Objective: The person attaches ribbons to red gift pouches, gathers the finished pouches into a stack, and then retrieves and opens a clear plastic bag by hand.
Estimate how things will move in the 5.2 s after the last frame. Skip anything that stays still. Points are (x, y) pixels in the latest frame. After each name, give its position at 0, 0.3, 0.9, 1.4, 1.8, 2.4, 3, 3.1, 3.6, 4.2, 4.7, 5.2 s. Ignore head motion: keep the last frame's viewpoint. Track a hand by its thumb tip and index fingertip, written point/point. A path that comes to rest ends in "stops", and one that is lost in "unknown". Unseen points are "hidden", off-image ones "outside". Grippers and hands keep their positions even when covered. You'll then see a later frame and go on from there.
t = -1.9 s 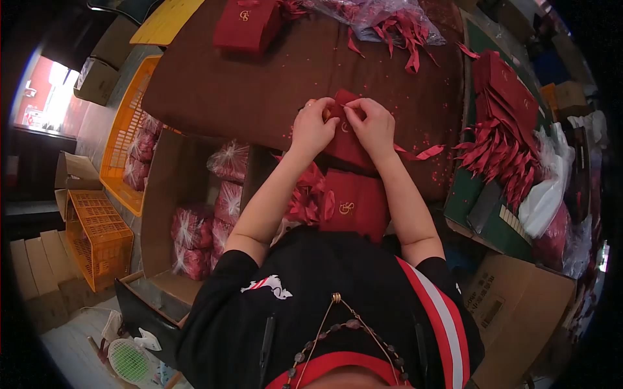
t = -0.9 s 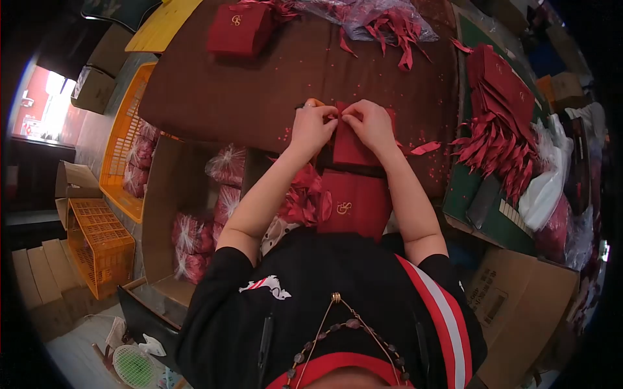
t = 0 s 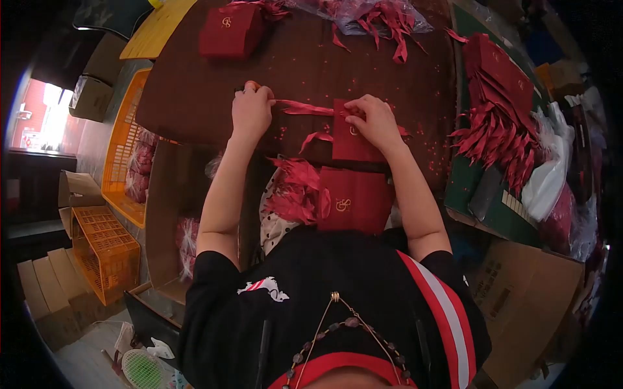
red gift pouch with ribbons: (358, 131) (364, 129) (363, 125) (363, 120) (361, 117) (366, 131) (372, 132) (374, 128) (381, 127) (369, 121) (371, 121) (374, 126)
left hand: (273, 101)/(270, 98) (345, 156)/(332, 130) (340, 146)/(326, 124) (342, 145)/(327, 128) (341, 145)/(328, 126) (337, 153)/(334, 131) (342, 148)/(339, 130) (336, 144)/(335, 129) (336, 141)/(341, 129) (340, 135)/(341, 130) (289, 132)/(283, 118) (322, 223)/(319, 196)
right hand: (348, 119)/(349, 108) (395, 117)/(400, 104) (423, 116)/(424, 112) (364, 122)/(358, 110) (344, 129)/(343, 115) (334, 141)/(334, 133) (338, 137)/(341, 124) (342, 134)/(345, 124) (355, 136)/(364, 128) (363, 138)/(384, 102) (362, 136)/(387, 102) (382, 122)/(388, 95)

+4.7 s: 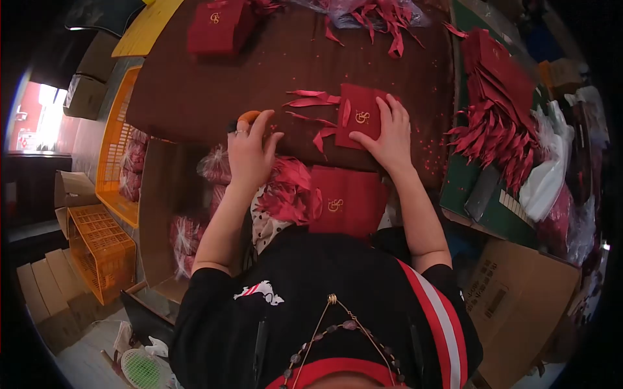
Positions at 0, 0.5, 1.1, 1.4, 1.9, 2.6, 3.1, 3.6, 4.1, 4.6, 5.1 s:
red gift pouch with ribbons: (365, 118) (367, 124) (341, 213) (331, 215) (325, 221) hidden hidden hidden hidden hidden hidden
stack of red gift pouches: (342, 201) (342, 201) (335, 217) (329, 213) (325, 217) (340, 118) (352, 95) (351, 76) (355, 90) (356, 85) (351, 86)
left hand: (278, 131)/(272, 117) (313, 224)/(310, 196) (287, 238)/(288, 222) (272, 234)/(270, 223) (270, 231)/(267, 221) (299, 216)/(254, 158) (366, 182)/(275, 96) (333, 112)/(308, 73) (338, 129)/(313, 64) (344, 124)/(316, 64) (342, 111)/(310, 60)
right hand: (355, 133)/(381, 98) (376, 119)/(383, 91) (346, 211)/(346, 178) (331, 212)/(311, 164) (328, 224)/(317, 174) (367, 123)/(342, 114) (376, 136)/(349, 110) (425, 102)/(413, 94) (424, 56)/(388, 37) (413, 37)/(386, 27) (367, 34)/(359, 24)

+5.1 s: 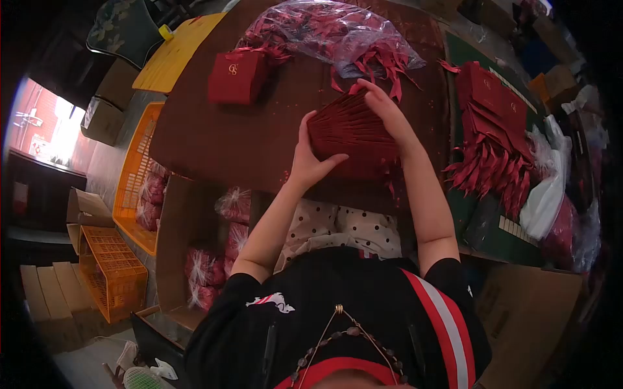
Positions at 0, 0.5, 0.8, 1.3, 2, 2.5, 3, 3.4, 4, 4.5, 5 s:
stack of red gift pouches: (354, 136) (355, 138) (352, 134) (358, 136) (331, 143) (295, 144) (302, 166) (306, 174) (303, 107) (303, 87) (301, 88)
left hand: (346, 160)/(318, 114) (353, 160)/(314, 113) (351, 155)/(311, 110) (353, 158)/(322, 117) (327, 157)/(298, 122) (279, 157)/(274, 125) (304, 148)/(300, 126) (314, 163)/(314, 139) (294, 131)/(281, 101) (296, 113)/(290, 86) (301, 114)/(290, 79)
right hand: (365, 90)/(358, 79) (362, 113)/(374, 84) (310, 159)/(329, 100) (401, 83)/(374, 81) (399, 95)/(392, 93) (355, 136)/(347, 99) (353, 134)/(352, 96) (321, 178)/(322, 149) (306, 102)/(308, 100) (297, 84)/(312, 94) (347, 128)/(356, 116)

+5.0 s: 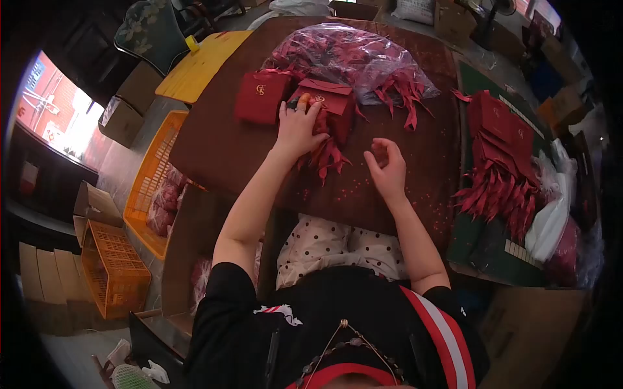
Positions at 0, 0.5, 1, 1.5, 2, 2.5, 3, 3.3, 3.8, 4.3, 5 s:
blue plastic water jug: hidden hidden hidden hidden hidden hidden hidden (329, 221) (351, 238) (350, 243) (363, 265)
left hand: (324, 137)/(316, 103) (336, 133)/(333, 98) (321, 248)/(327, 241) (343, 221)/(345, 214) (335, 231)/(335, 226) (294, 291)/(292, 288) (288, 300)/(286, 301) (289, 296)/(287, 296) (312, 294)/(311, 295) (305, 293)/(306, 293) (311, 287)/(310, 286)
right hand: (367, 152)/(376, 141) (382, 216)/(382, 211) (351, 247)/(347, 241) (388, 275)/(384, 261) (337, 264)/(339, 244) (318, 235)/(321, 210) (336, 228)/(341, 197) (321, 236)/(328, 202) (332, 246)/(335, 227) (332, 274)/(337, 248) (356, 302)/(360, 283)

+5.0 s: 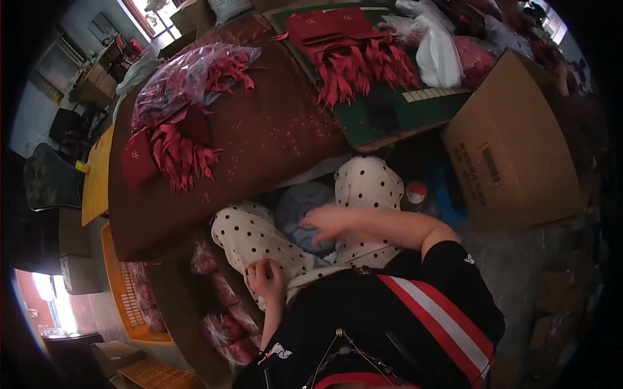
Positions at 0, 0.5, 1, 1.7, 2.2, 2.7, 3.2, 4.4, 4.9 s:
blue plastic water jug: (306, 216) (298, 286) stops
clear plastic bag: hidden hidden (436, 49) (435, 25) (296, 165) (268, 236) (260, 238) (283, 232) (280, 237)
left hand: (270, 262)/(268, 262) (272, 256)/(269, 255) (267, 259)/(266, 258) (270, 267)/(269, 266) (247, 266)/(260, 221) (252, 273)/(254, 256) (238, 275)/(239, 260) (235, 278)/(260, 279) (235, 284)/(260, 279)
right hand: (314, 244)/(305, 227) (364, 218)/(364, 215) (432, 74)/(440, 66) outside (313, 291)/(309, 290) (301, 311)/(280, 305) (287, 198)/(282, 198) (314, 166)/(315, 169) (316, 162)/(317, 167)

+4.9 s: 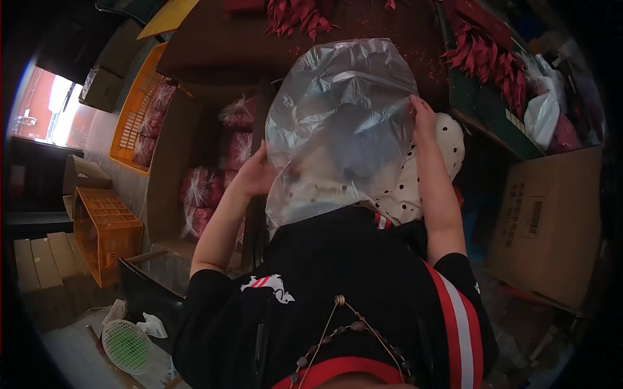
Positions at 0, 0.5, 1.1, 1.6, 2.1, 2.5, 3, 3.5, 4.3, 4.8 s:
clear plastic bag: (339, 126) (331, 124) (325, 124) (342, 110) (357, 109) (338, 112) (345, 125) (353, 128) (326, 139) (351, 138)
left hand: (261, 140)/(289, 151) (229, 132)/(268, 148) (232, 145)/(240, 143) (306, 141)/(291, 143) (322, 142)/(314, 142) (246, 120)/(253, 119) (306, 151)/(309, 140) (303, 135)/(302, 118) (296, 112)/(309, 103) (323, 137)/(319, 126)
right hand: (413, 94)/(410, 98) (411, 96)/(410, 98) (410, 97)/(407, 98) (323, 135)/(323, 130) (337, 131)/(334, 135) (399, 96)/(393, 100) (375, 143)/(370, 105) (415, 96)/(396, 92) (359, 133)/(379, 78) (376, 110)/(372, 97)

